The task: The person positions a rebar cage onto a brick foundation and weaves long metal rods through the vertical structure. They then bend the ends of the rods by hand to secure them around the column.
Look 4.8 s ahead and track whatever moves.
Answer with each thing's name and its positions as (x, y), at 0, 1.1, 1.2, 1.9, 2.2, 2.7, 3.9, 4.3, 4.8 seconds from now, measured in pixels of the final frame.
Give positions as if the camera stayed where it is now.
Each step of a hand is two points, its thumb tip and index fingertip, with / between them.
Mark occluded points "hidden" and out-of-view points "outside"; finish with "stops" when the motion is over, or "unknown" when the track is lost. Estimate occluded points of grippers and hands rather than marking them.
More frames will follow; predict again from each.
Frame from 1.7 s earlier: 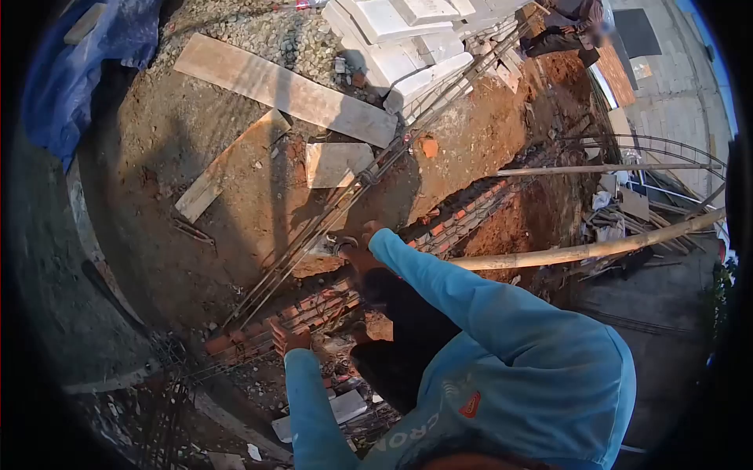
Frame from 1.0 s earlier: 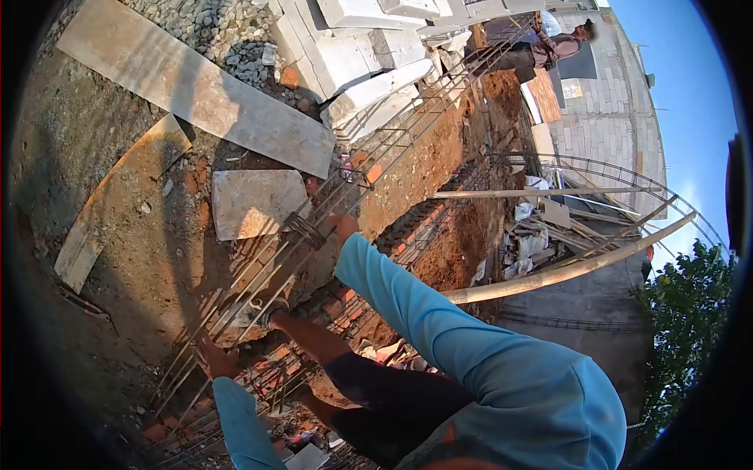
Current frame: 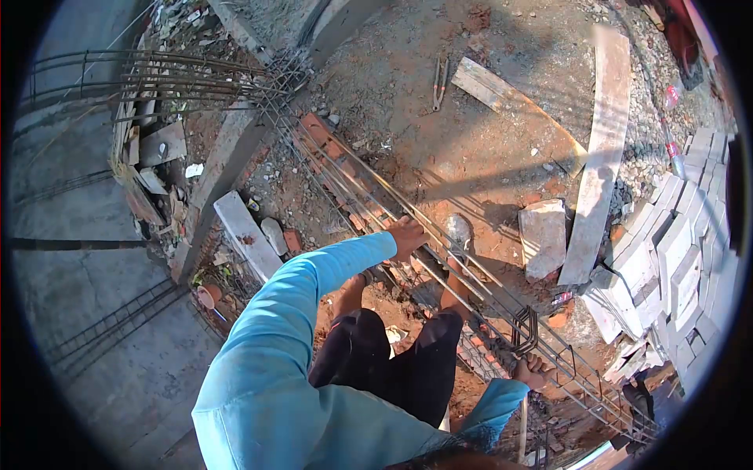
long steel rebar cage: (471, 282) (419, 309) (415, 310) (329, 344) (308, 321) (308, 268) (306, 183) (314, 188) (313, 179)
left hand: (407, 260)/(423, 239) (349, 283)/(357, 267) (344, 287)/(350, 275) (302, 348)/(311, 336) (289, 311)/(299, 299) (233, 191)/(236, 198) (246, 147)/(252, 137) (269, 146)/(273, 152) (267, 140)/(259, 137)
right hand: (557, 370)/(544, 369) (525, 408)/(513, 413) (522, 411)/(512, 414) (298, 326)/(303, 305) (295, 292)/(315, 284) (312, 294)/(340, 296) (339, 188)/(337, 180) (333, 195)/(335, 185) (329, 194)/(331, 182)

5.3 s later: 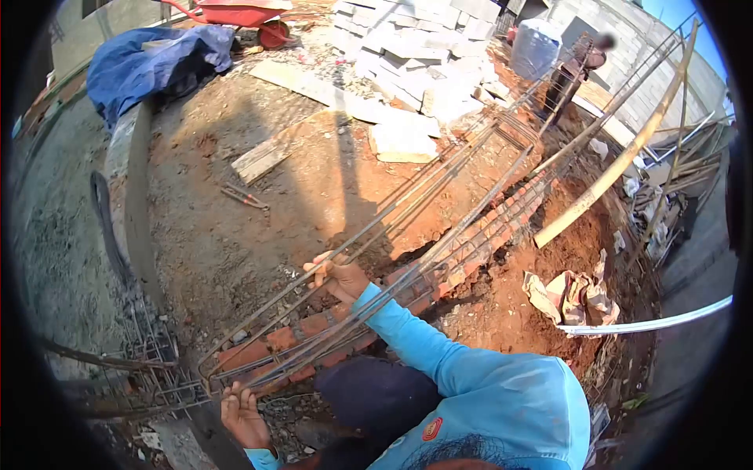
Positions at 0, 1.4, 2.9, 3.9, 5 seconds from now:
long steel rebar cage: (406, 241) (236, 370) (302, 329) (243, 349) (240, 362)
left hand: (224, 398)/(224, 388) (179, 450)/(182, 439) (197, 411)/(201, 408) (188, 426)/(191, 425) (195, 438)/(199, 437)
right hand: (332, 261)/(318, 262) (300, 255)/(276, 251) (338, 347)/(329, 327) (220, 304)/(228, 293) (217, 299)/(226, 289)

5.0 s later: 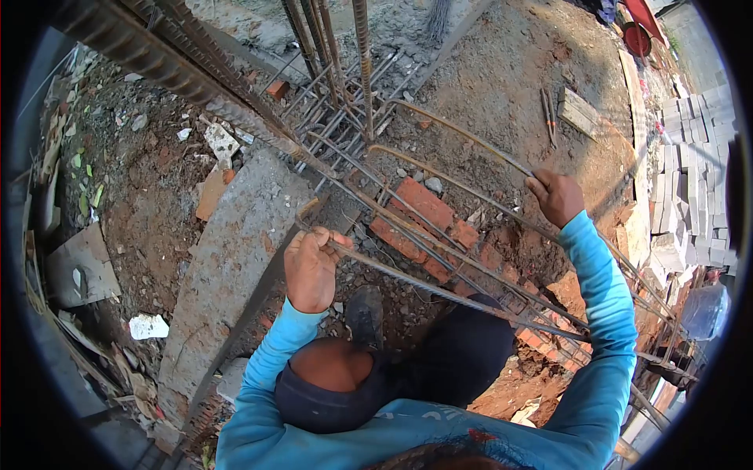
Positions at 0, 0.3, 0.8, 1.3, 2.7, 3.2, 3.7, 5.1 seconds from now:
long steel rebar cage: (500, 258) (497, 254) (464, 232) (479, 234) (524, 246) (525, 249) (515, 240) (509, 247)
left hand: (320, 231)/(326, 236) (292, 225)/(301, 231) (305, 183)/(313, 183) (309, 180)/(315, 177) (328, 203)/(328, 199) (365, 207)/(352, 198) (368, 179)/(371, 194) (320, 175)/(332, 178)
right hand: (527, 182)/(537, 186) (507, 191)/(521, 195) (480, 179)/(491, 181) (507, 246)/(503, 219) (503, 241)/(486, 274) (501, 251)/(481, 282) (502, 253)/(481, 283) (509, 244)/(489, 278)

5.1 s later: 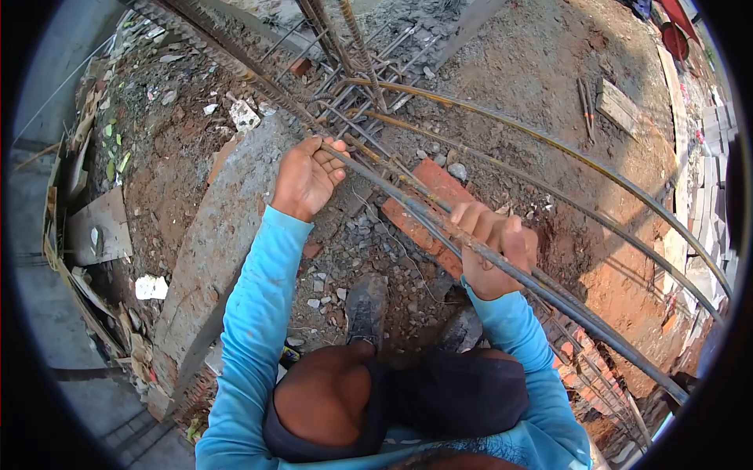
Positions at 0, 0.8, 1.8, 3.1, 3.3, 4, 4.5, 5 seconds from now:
long steel rebar cage: (524, 229) (528, 225) (513, 208) (533, 219) (533, 214) (552, 222) (544, 222) (552, 248)
left hand: (316, 138)/(328, 140) (371, 197)/(364, 176) (413, 169)/(399, 168) (411, 164)/(398, 164) (410, 163)/(399, 165) (409, 167)/(397, 167) (405, 164)/(396, 164) (409, 167)/(399, 173)
right hand: (520, 219)/(493, 267) (441, 201)/(429, 223) (445, 195)/(438, 216) (439, 197)/(431, 223) (441, 195)/(428, 223) (449, 200)/(438, 230) (441, 207)/(432, 234) (442, 216)/(427, 238)

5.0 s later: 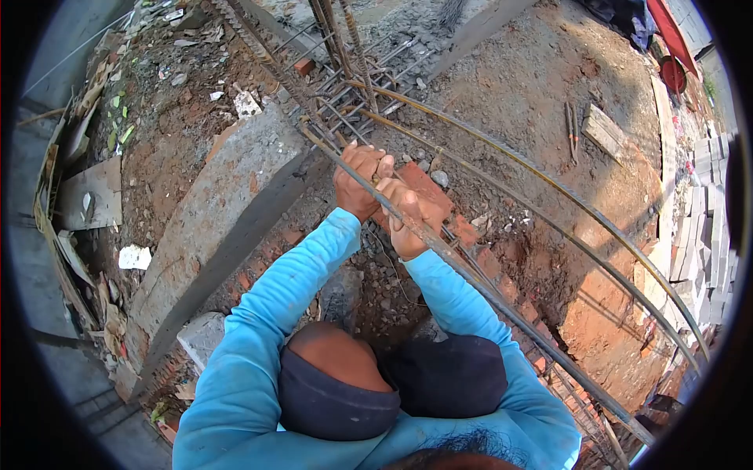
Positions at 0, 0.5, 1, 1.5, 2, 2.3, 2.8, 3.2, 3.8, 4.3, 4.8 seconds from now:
long steel rebar cage: (518, 241) (508, 240) (511, 227) (503, 224) (471, 196) (464, 195) (475, 188) (477, 211) (495, 214) (495, 221) (475, 198)
left hand: (390, 159)/(381, 165) (394, 163)/(382, 170) (401, 158)/(378, 179) (407, 178)/(391, 187) (349, 160)/(343, 146) (350, 142)/(336, 142) (305, 131)/(296, 117) (291, 127)/(293, 118) (297, 128)/(296, 121) stops
right hand: (412, 195)/(399, 220) (417, 195)/(409, 226) (415, 183)/(412, 217) (423, 191)/(418, 221) (413, 179)/(412, 213) (411, 170)/(406, 204) (420, 179)/(415, 206) (428, 166)/(413, 200) (444, 210)/(440, 195) (494, 169)/(479, 202) (495, 169)/(483, 197)

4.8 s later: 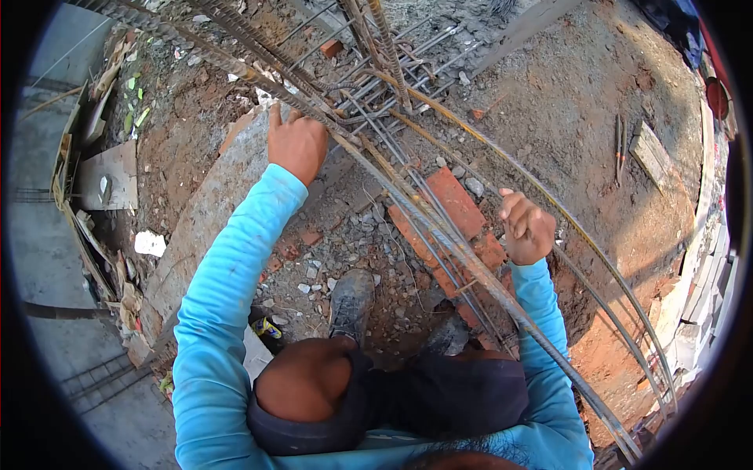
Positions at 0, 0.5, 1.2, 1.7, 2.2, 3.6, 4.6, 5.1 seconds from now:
long steel rebar cage: (512, 241) (526, 256) (535, 270) (495, 246) (460, 228) (456, 203) (461, 221) (511, 243)
left hand: (313, 131)/(311, 124) (388, 253)/(377, 235) (447, 169)/(437, 165) (361, 173)/(376, 170) (332, 134)/(352, 142) (349, 146)/(359, 156) (340, 146)/(361, 156) (386, 228)/(385, 215)
right hand: (540, 210)/(520, 236) (545, 210)/(522, 235) (552, 212)/(531, 245) (553, 216)/(529, 246) (554, 212)/(525, 236) (544, 222)/(529, 220) (539, 227)/(520, 221) (538, 230)/(534, 207)

